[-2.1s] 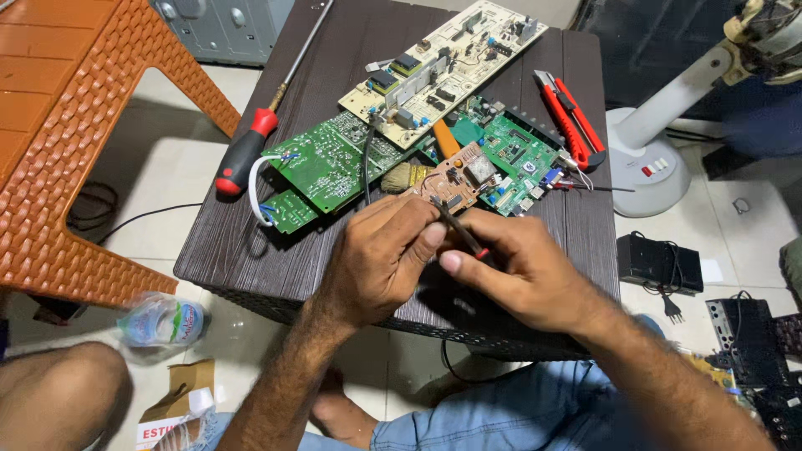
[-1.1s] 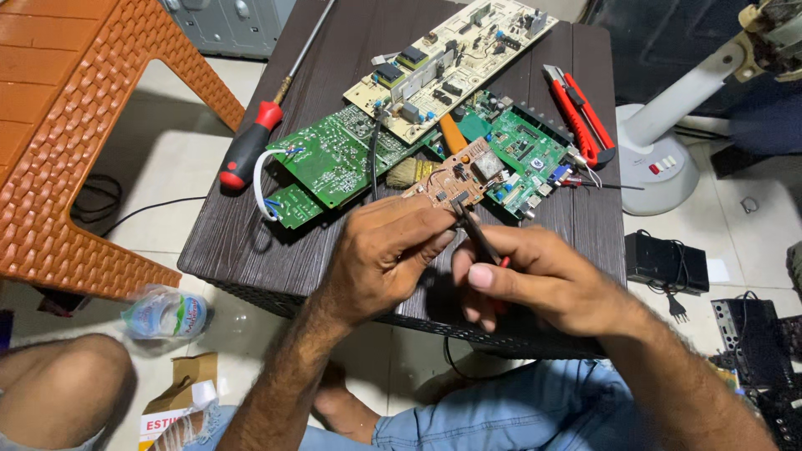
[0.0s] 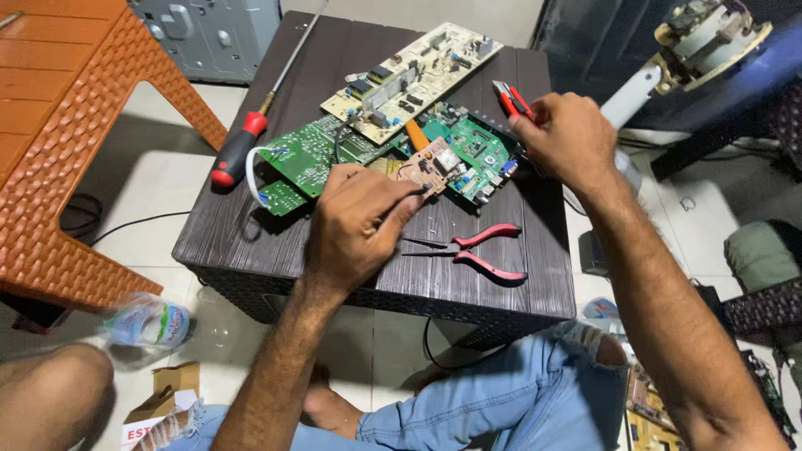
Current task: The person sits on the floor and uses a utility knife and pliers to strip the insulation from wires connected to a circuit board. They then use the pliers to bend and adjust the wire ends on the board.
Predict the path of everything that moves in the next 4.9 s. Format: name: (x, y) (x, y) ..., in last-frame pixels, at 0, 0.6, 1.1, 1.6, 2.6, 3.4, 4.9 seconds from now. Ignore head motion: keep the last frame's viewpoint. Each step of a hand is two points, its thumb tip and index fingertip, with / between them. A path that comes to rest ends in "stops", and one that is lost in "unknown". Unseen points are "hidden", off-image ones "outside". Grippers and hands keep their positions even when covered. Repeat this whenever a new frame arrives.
red utility knife: (521, 113) (509, 124) (525, 131) (516, 228) (445, 226) (447, 241) (477, 225)
black insulated cable: (337, 153) (339, 161) (335, 164) (337, 164) (337, 168) (345, 171) (348, 168)
left hand: (415, 199)/(419, 195) (420, 209)/(422, 200) (420, 207)/(409, 206) (425, 210)/(405, 210) (413, 211)/(408, 213) (420, 214)/(407, 220) (425, 221)/(426, 213)
right hand: (514, 124)/(533, 122) (511, 126)/(522, 122) (530, 128)/(547, 110) (514, 220)/(494, 182) (415, 251)/(444, 223) (417, 262)/(467, 242) (448, 242)/(450, 236)

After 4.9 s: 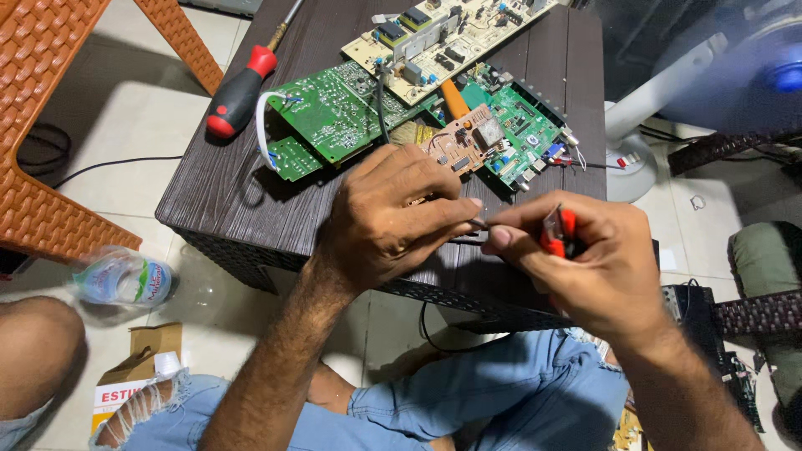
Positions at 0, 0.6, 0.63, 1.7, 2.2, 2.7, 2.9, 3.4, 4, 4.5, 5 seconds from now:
red utility knife: (559, 233) (542, 217) (538, 219) (520, 232) (516, 243) (517, 243) (525, 230) (516, 236) (511, 240) stops
black insulated cable: (383, 135) (385, 139) (386, 140) (393, 143) stops
left hand: (476, 214)/(478, 204) (462, 218)/(468, 204) (462, 217)/(467, 205) (471, 221)/(475, 216) (474, 226)/(473, 219) (468, 224)/(469, 216) (468, 220)/(468, 214) (472, 224)/(470, 215) (477, 227)/(469, 217) (474, 225)/(465, 224) (469, 229)/(470, 224)
right hand: (495, 238)/(495, 231) (478, 255)/(509, 217) (475, 257)/(507, 219) (474, 246)/(520, 233) (465, 253)/(519, 250) (463, 260)/(523, 256) (462, 270)/(514, 230) (465, 271)/(503, 237) (462, 275)/(507, 241) (461, 256)/(505, 233) (461, 257)/(518, 248)

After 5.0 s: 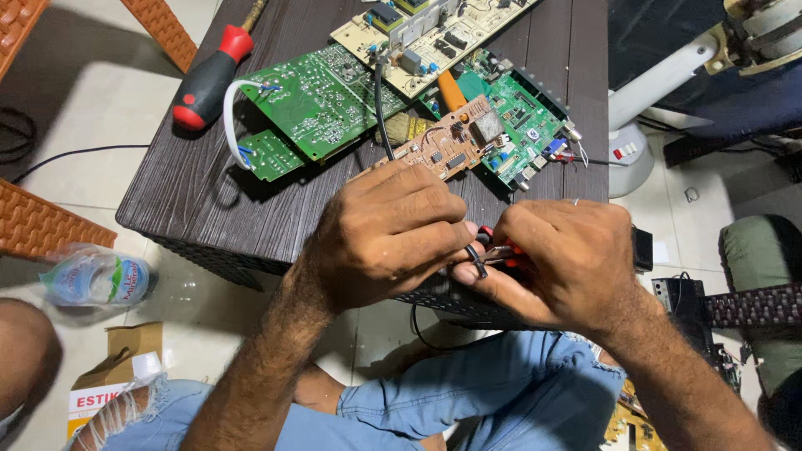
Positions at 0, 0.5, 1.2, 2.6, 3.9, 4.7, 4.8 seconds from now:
red utility knife: (511, 256) (512, 259) (643, 135) (595, 106) stops
black insulated cable: (387, 149) (391, 149) (381, 142) (371, 146) (337, 121) (366, 143) (366, 143)
left hand: (468, 244)/(468, 235) (469, 239)/(461, 238) (476, 225)/(472, 217) (475, 221)/(467, 215) (396, 187)/(440, 173) (470, 218)/(476, 212) (462, 215)/(477, 208)
right hand: (457, 268)/(518, 258) (454, 278)/(519, 264) (568, 163)/(634, 117) (527, 210)/(506, 171) (516, 296)/(510, 336) (490, 229)/(486, 216) (485, 229)/(471, 233)

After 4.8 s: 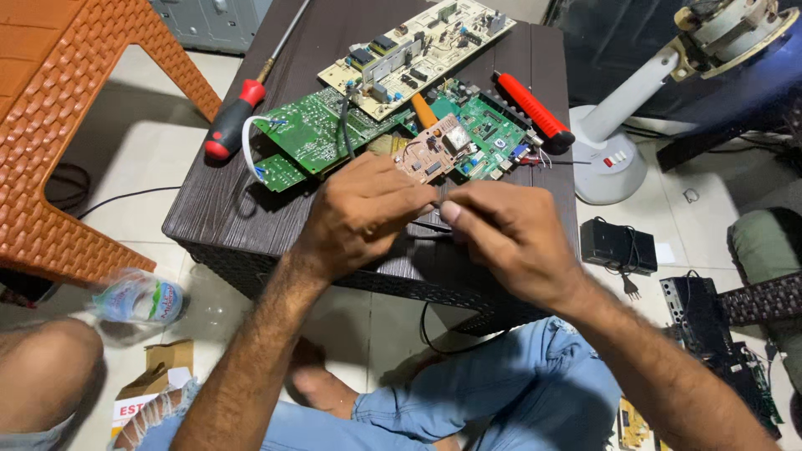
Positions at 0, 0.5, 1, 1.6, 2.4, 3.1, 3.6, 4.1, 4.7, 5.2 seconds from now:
black insulated cable: (350, 150) (359, 155) (358, 151) (351, 147) (365, 150) (329, 131) (330, 135) (330, 139) (332, 140) (321, 138)
left hand: (428, 200)/(440, 195) (431, 211)/(441, 211) (441, 210)/(433, 210) (438, 208)/(428, 206) (448, 233)/(439, 225) (410, 194)/(405, 186) (416, 200)/(407, 196) (411, 205)/(411, 199) (408, 204)/(410, 198) (400, 194)/(406, 191)
right hand: (447, 210)/(440, 216) (465, 218)/(453, 245) (456, 212)/(454, 233) (465, 182)/(447, 228) (458, 246)/(480, 262) (444, 218)/(443, 196) (424, 203)/(418, 204) (433, 203)/(422, 213) (425, 206)/(419, 210) (424, 205)/(421, 219)

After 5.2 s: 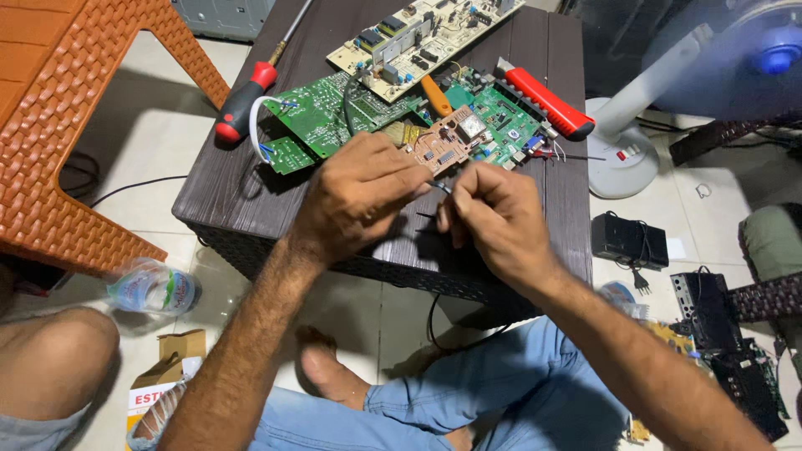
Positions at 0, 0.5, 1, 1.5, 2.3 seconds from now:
black insulated cable: (350, 128) (359, 129) (362, 137) (368, 143) (367, 143)
left hand: (430, 188)/(434, 185) (442, 198)/(439, 187) (445, 201)/(415, 201) (457, 204)/(417, 210) (454, 203)/(411, 216)
right hand: (451, 199)/(448, 214) (453, 195)/(440, 214) (430, 232)/(433, 254) (433, 246)/(437, 266) (420, 244)/(424, 287)

